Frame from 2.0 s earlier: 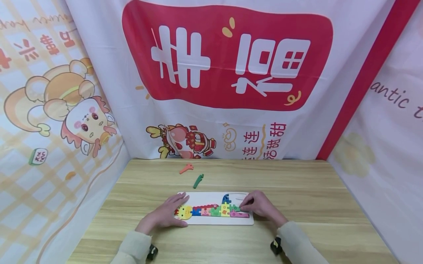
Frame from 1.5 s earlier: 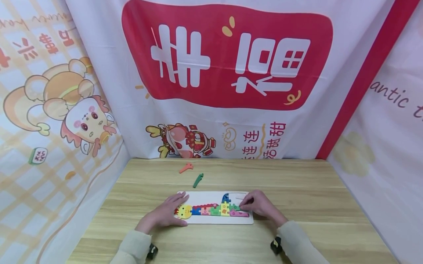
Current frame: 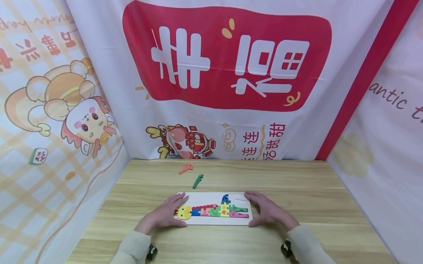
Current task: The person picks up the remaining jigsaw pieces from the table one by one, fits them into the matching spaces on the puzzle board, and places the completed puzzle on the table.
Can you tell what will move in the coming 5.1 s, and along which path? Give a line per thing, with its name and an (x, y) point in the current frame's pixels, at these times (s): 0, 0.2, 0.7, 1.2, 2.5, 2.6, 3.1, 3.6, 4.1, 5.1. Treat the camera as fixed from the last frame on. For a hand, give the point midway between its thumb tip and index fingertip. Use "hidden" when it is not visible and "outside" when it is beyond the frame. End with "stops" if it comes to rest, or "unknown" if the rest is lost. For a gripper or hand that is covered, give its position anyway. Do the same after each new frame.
orange puzzle piece: (186, 169) (186, 169) (186, 169) (186, 169) (187, 176) (188, 176) (190, 177) (192, 182) (193, 183) (195, 189)

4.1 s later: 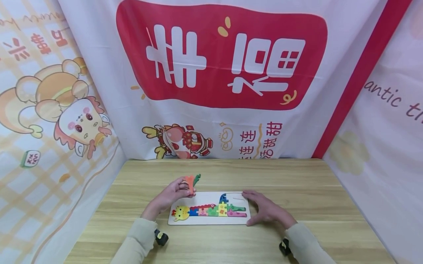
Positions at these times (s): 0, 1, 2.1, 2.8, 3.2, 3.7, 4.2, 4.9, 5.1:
orange puzzle piece: (190, 183) (192, 189) (210, 192) (228, 194) (234, 197) stops
left hand: (188, 183) (190, 185) (206, 191) (221, 191) (227, 194) (229, 195) (229, 196) stops

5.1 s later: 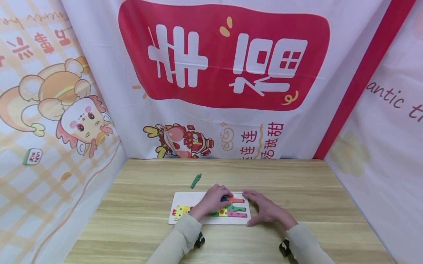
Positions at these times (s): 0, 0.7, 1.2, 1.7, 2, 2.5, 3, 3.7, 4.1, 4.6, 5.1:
dark green puzzle piece: (196, 180) (196, 180) (196, 180) (196, 180) (196, 180) (196, 180) (196, 180) (198, 182) (201, 181) (201, 180) (203, 187)
left hand: (230, 199) (220, 200) (188, 205) (182, 208) (183, 208) (186, 197) (194, 186) (197, 185) (197, 182) (200, 180) (201, 186)

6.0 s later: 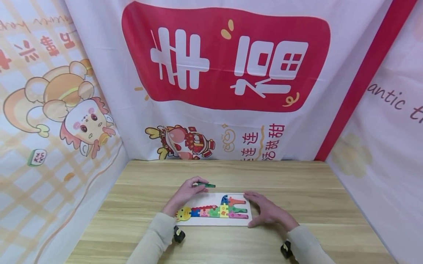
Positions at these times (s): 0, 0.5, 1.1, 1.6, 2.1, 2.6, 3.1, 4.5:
dark green puzzle piece: (207, 186) (210, 189) (217, 191) (227, 192) (234, 195) stops
left hand: (203, 183) (203, 186) (209, 188) (218, 188) (225, 193) (226, 194) (226, 195) (182, 207)

